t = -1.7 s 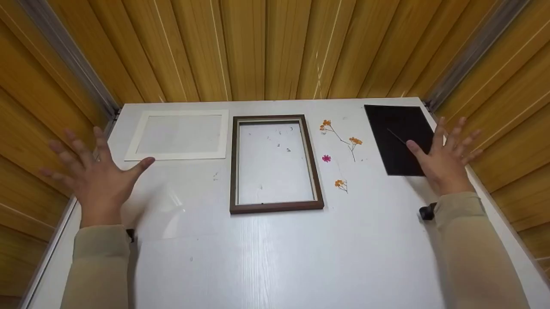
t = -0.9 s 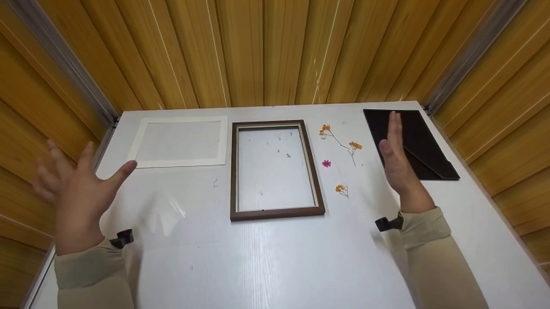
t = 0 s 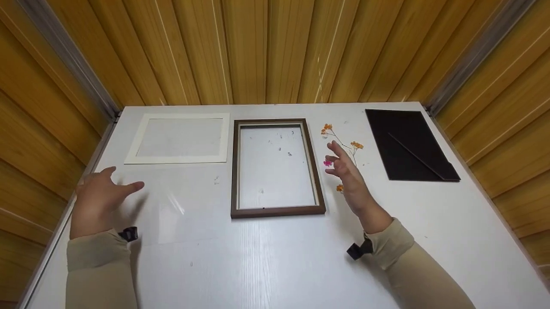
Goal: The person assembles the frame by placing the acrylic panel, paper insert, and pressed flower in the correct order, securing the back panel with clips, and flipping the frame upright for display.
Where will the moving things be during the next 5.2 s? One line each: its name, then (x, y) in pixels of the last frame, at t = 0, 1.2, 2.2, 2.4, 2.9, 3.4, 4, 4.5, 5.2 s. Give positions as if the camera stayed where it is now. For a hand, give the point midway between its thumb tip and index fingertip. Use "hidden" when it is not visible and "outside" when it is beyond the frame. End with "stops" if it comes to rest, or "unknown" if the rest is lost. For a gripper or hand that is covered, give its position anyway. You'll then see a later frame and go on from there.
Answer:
clear acrylic panel: (163, 207) (160, 206) (144, 163) (139, 155) (143, 140) (186, 133) (216, 143) (247, 149) (266, 157)
left hand: (131, 179) (128, 200) (82, 161) (73, 156) (82, 145) (135, 142) (179, 155) (206, 165) (224, 172)
right hand: (337, 153) (320, 184) stops

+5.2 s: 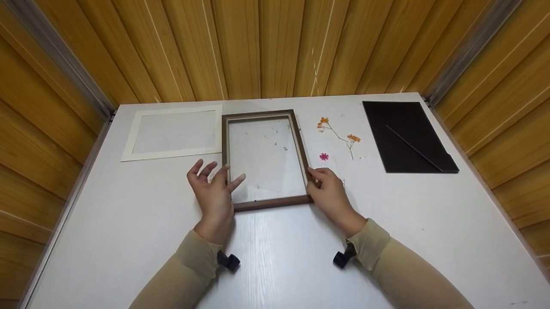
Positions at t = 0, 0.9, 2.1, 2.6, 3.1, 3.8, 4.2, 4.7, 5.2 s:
white paper mat insert: (174, 132) (174, 132) (174, 132) (174, 132) (174, 132) (176, 131) (171, 131) (159, 128) (141, 124)
left hand: (218, 168) (236, 172) (239, 177) (239, 181) (186, 157) (147, 164) (138, 160) (131, 151) (102, 151)

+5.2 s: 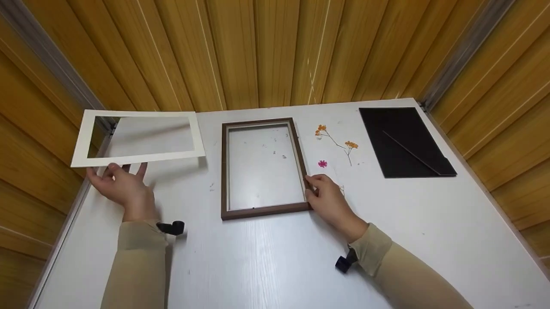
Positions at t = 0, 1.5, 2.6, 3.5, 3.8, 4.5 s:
brown wooden picture frame: (262, 166) (245, 167) stops
white paper mat insert: (141, 137) (211, 142) (239, 163) (245, 166) stops
left hand: (103, 164) (162, 135) (208, 160) (217, 168) (210, 165) (211, 166)
right hand: (310, 185) (292, 186) (291, 185) (292, 185) (292, 185) (340, 153)

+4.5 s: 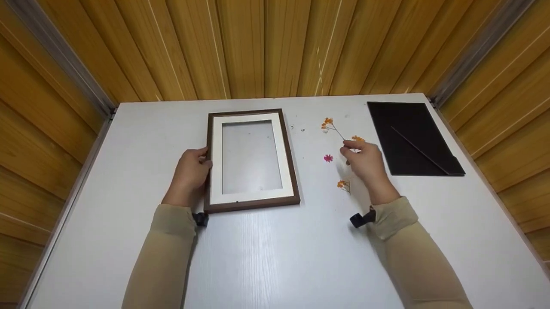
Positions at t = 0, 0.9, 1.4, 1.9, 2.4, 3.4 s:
orange pressed flower with dense head: (358, 140) (357, 144) (355, 142) (300, 129) (248, 127) (237, 137)
right hand: (347, 148) (369, 163) (370, 163) (320, 149) (270, 146) (268, 143)

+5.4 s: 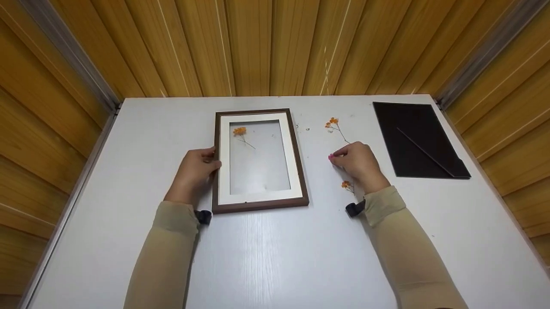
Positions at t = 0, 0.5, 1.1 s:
pink pressed flower: (331, 157) (318, 152) (274, 133)
right hand: (337, 160) (322, 156) (280, 137)

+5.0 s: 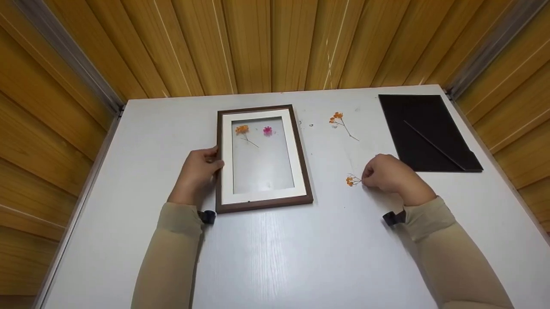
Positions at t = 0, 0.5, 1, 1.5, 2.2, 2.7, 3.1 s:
small short-stemmed orange flower: (352, 180) (353, 182) (347, 174) (300, 149) (271, 139) (268, 143) (267, 145)
right hand: (369, 186) (369, 187) (365, 178) (319, 155) (287, 144) (284, 146) (297, 133)

